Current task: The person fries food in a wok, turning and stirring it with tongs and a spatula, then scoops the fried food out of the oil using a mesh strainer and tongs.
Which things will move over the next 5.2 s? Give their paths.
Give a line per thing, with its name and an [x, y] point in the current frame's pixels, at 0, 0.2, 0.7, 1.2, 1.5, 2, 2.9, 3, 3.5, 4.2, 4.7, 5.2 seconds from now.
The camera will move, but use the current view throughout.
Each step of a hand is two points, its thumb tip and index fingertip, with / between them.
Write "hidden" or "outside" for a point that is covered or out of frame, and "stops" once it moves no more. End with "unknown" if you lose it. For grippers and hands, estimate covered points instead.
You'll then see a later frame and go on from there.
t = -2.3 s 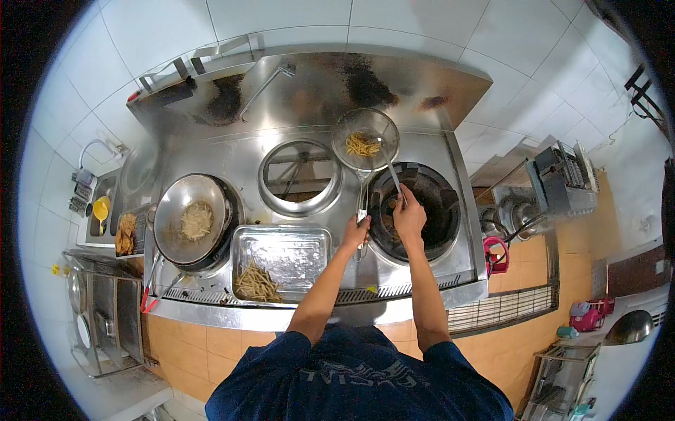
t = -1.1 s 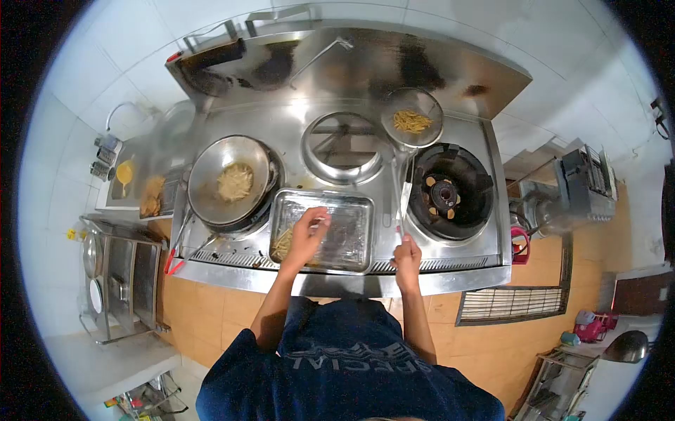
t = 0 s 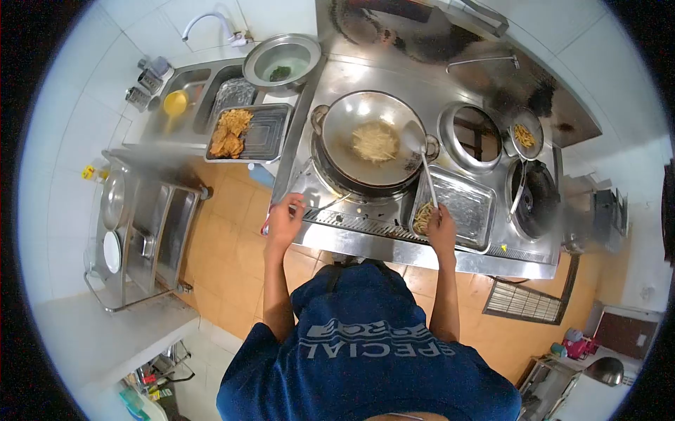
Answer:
long metal spatula: [426, 166] [422, 159] [428, 159] [402, 146] [399, 165] [408, 161] [419, 170] [423, 170] [397, 163] [417, 165] stops
red-handled metal tongs: [302, 202] [302, 202] [302, 202] [302, 202] [301, 200] [300, 198] [316, 144] [325, 134] [342, 136] [331, 131] [346, 129] [331, 146]
bunch of pale food strips: [374, 142] [374, 142] [374, 142] [355, 142] [374, 137] [359, 140] [366, 135] [366, 135] [367, 134] [365, 135] [374, 135] [364, 135]
left hand: [302, 204]/[302, 195] [290, 207]/[289, 199] [324, 204]/[326, 197] [293, 218]/[282, 191] [287, 230]/[276, 200] [283, 230]/[273, 209] [292, 165]/[282, 153] [300, 147]/[292, 134] [314, 135]/[319, 128] [305, 140]/[310, 126] [321, 137]/[323, 128] [311, 152]/[310, 145]
right hand: [435, 209]/[437, 203] [438, 197]/[438, 197] [436, 184]/[439, 173] [417, 185]/[419, 176] [408, 198]/[411, 188] [417, 193]/[421, 183] [441, 188]/[442, 185] [448, 183]/[450, 180] [424, 172]/[427, 173] [437, 191]/[437, 186] [434, 199]/[435, 194] [429, 193]/[431, 185]

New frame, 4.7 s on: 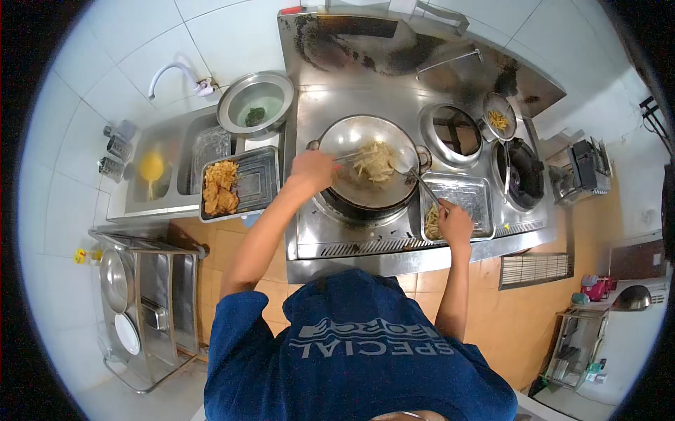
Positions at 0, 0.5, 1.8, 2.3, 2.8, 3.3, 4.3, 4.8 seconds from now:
long metal spatula: [418, 180] [416, 176] [421, 181] [402, 169] [426, 179] [433, 177] [434, 177] [403, 182]
red-handled metal tongs: [344, 160] [334, 181] [337, 158] [325, 165] [346, 158] [347, 145] [335, 168] [346, 173]
left hand: [324, 175]/[323, 165] [319, 192]/[315, 185] [319, 162]/[318, 158] [300, 187]/[297, 179] [331, 172]/[330, 167] [330, 162]/[322, 155] [310, 172]/[309, 167] [338, 181]/[330, 179]
right hand: [442, 206]/[441, 200] [438, 201]/[437, 194] [451, 187]/[454, 187] [428, 196]/[426, 189] [452, 199]/[449, 193] [458, 199]/[454, 193] [457, 197]/[452, 189] [424, 199]/[422, 193]

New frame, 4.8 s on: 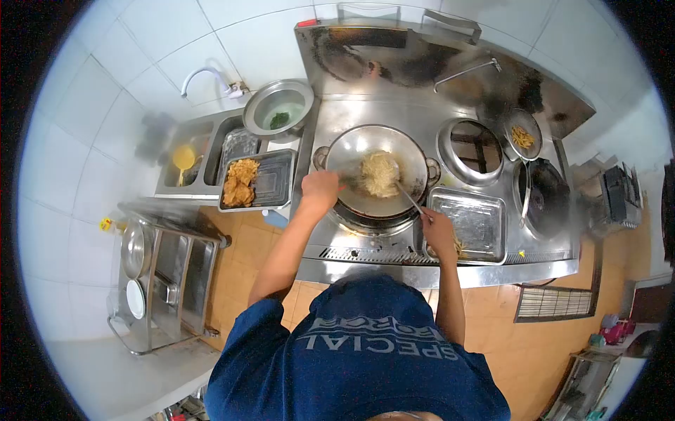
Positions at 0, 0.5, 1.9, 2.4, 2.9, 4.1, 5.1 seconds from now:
long metal spatula: [405, 194] [417, 191] [421, 187] [401, 180] [401, 197] [425, 187] [429, 175]
red-handled metal tongs: [344, 179] [331, 185] [327, 185] [323, 185] [322, 185] [330, 166] [332, 184]
bunch of pale food strips: [380, 174] [371, 172] [376, 169] [366, 172] [372, 177] [376, 173] [376, 173]
left hand: [336, 186]/[330, 183] [310, 202]/[309, 199] [316, 215]/[306, 209] [313, 214]/[301, 208] [314, 215]/[301, 206] [313, 165]/[310, 165] [309, 199]/[310, 191]
right hand: [424, 212]/[424, 206] [432, 211]/[433, 203] [433, 212]/[436, 206] [428, 209]/[427, 199] [421, 214]/[419, 207] [456, 185]/[456, 183] [444, 199]/[443, 191]

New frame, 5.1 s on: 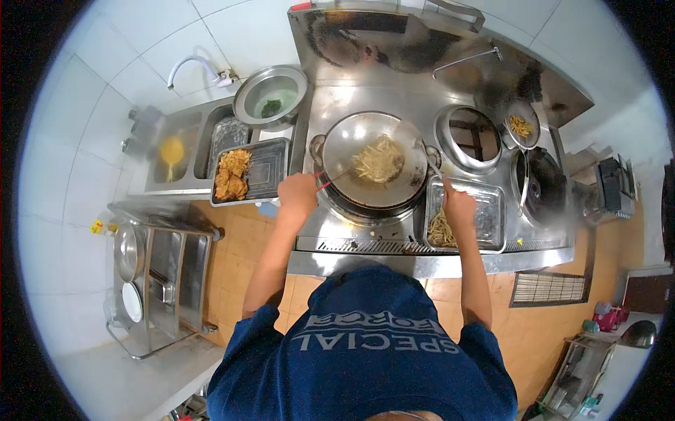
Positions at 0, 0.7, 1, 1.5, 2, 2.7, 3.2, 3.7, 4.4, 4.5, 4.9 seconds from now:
long metal spatula: [430, 164] [410, 160] [428, 153] [400, 186] [421, 170] [391, 191] [411, 171] [429, 160] [403, 182] [406, 175] [421, 155]
red-handled metal tongs: [331, 175] [323, 160] [333, 163] [330, 166] [322, 178] [325, 180] stops
left hand: [307, 191]/[308, 182] [298, 179]/[297, 172] [308, 182]/[306, 177] [304, 183]/[303, 181] [302, 210]/[291, 206] [322, 219]/[301, 217] [325, 214]/[305, 212] stops
right hand: [446, 189]/[444, 180] [438, 199]/[435, 189] [448, 189]/[447, 177] [425, 204]/[423, 195] [443, 203]/[443, 191] [421, 208]/[417, 202] [435, 204]/[433, 192] [443, 192]/[446, 184] [431, 203]/[429, 202] [435, 201]/[433, 198] [445, 192]/[445, 183]

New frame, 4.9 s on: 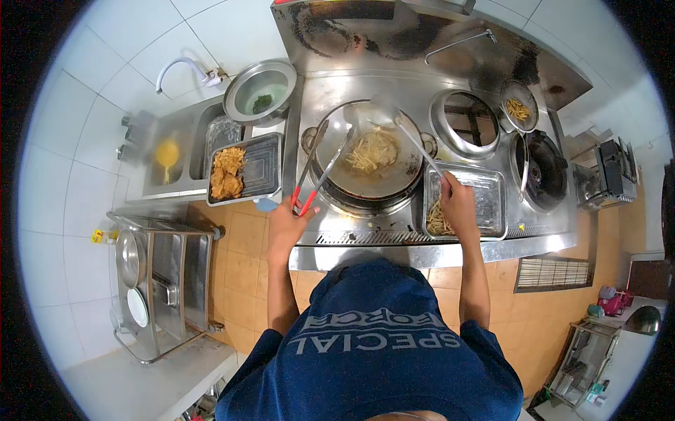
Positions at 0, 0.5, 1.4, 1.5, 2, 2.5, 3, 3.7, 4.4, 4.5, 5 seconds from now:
long metal spatula: [416, 143] [394, 177] [431, 162] [415, 171] [395, 169] [405, 151] [406, 172] [404, 153] [403, 171] [395, 181] [400, 158]
bunch of pale food strips: [372, 152] [361, 157] [370, 153] [370, 153] [359, 151] [368, 153] [367, 153] [368, 142] [367, 155] [363, 156] [364, 144]
right hand: [442, 179]/[442, 171] [421, 190]/[424, 196] [445, 178]/[451, 182] [435, 184]/[442, 191] [427, 191]/[430, 197] [440, 186]/[442, 190] [432, 187]/[439, 194] [436, 184]/[438, 189] [427, 188]/[434, 193] [421, 192]/[427, 197] [430, 189]/[433, 192]

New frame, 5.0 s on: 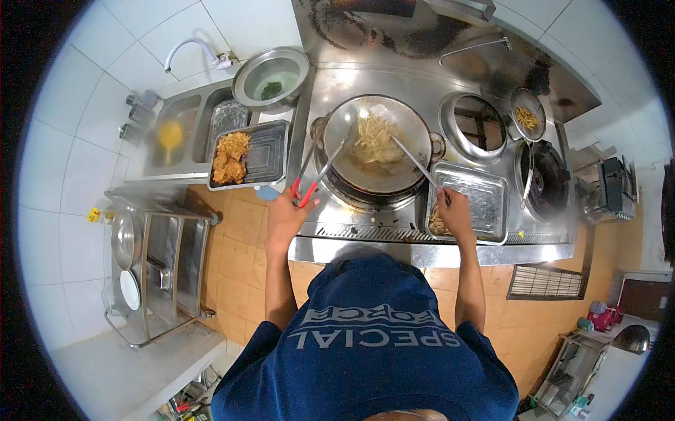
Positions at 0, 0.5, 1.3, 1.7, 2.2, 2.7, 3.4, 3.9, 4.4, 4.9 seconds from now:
long metal spatula: [409, 155] [436, 161] [410, 157] [428, 161] [398, 169] [440, 150] [406, 159] [413, 154] [425, 155] [406, 170]
red-handled metal tongs: [319, 164] [325, 164] [319, 165] [318, 164] [315, 166] [322, 159] [346, 151] [309, 153] [316, 161] [325, 160]
bunch of pale food strips: [376, 138] [381, 149] [380, 142] [381, 150] [362, 153] [383, 144] [376, 144] [378, 140] [376, 146] [384, 138]
left hand: [317, 199]/[297, 198] [321, 200]/[301, 200] [316, 199]/[297, 200] [316, 200]/[297, 200] [314, 201]/[297, 201] [302, 183]/[291, 174] [321, 156]/[319, 157] [285, 184]/[276, 166] [310, 196]/[285, 190] [322, 198]/[299, 197]
right hand: [437, 188]/[439, 192] [448, 180]/[452, 188] [438, 188]/[441, 194] [444, 183]/[449, 193] [427, 194]/[429, 202] [471, 171]/[467, 161] [438, 172]/[432, 167] [444, 193]/[440, 181] [452, 196]/[448, 182] [436, 200]/[432, 190]

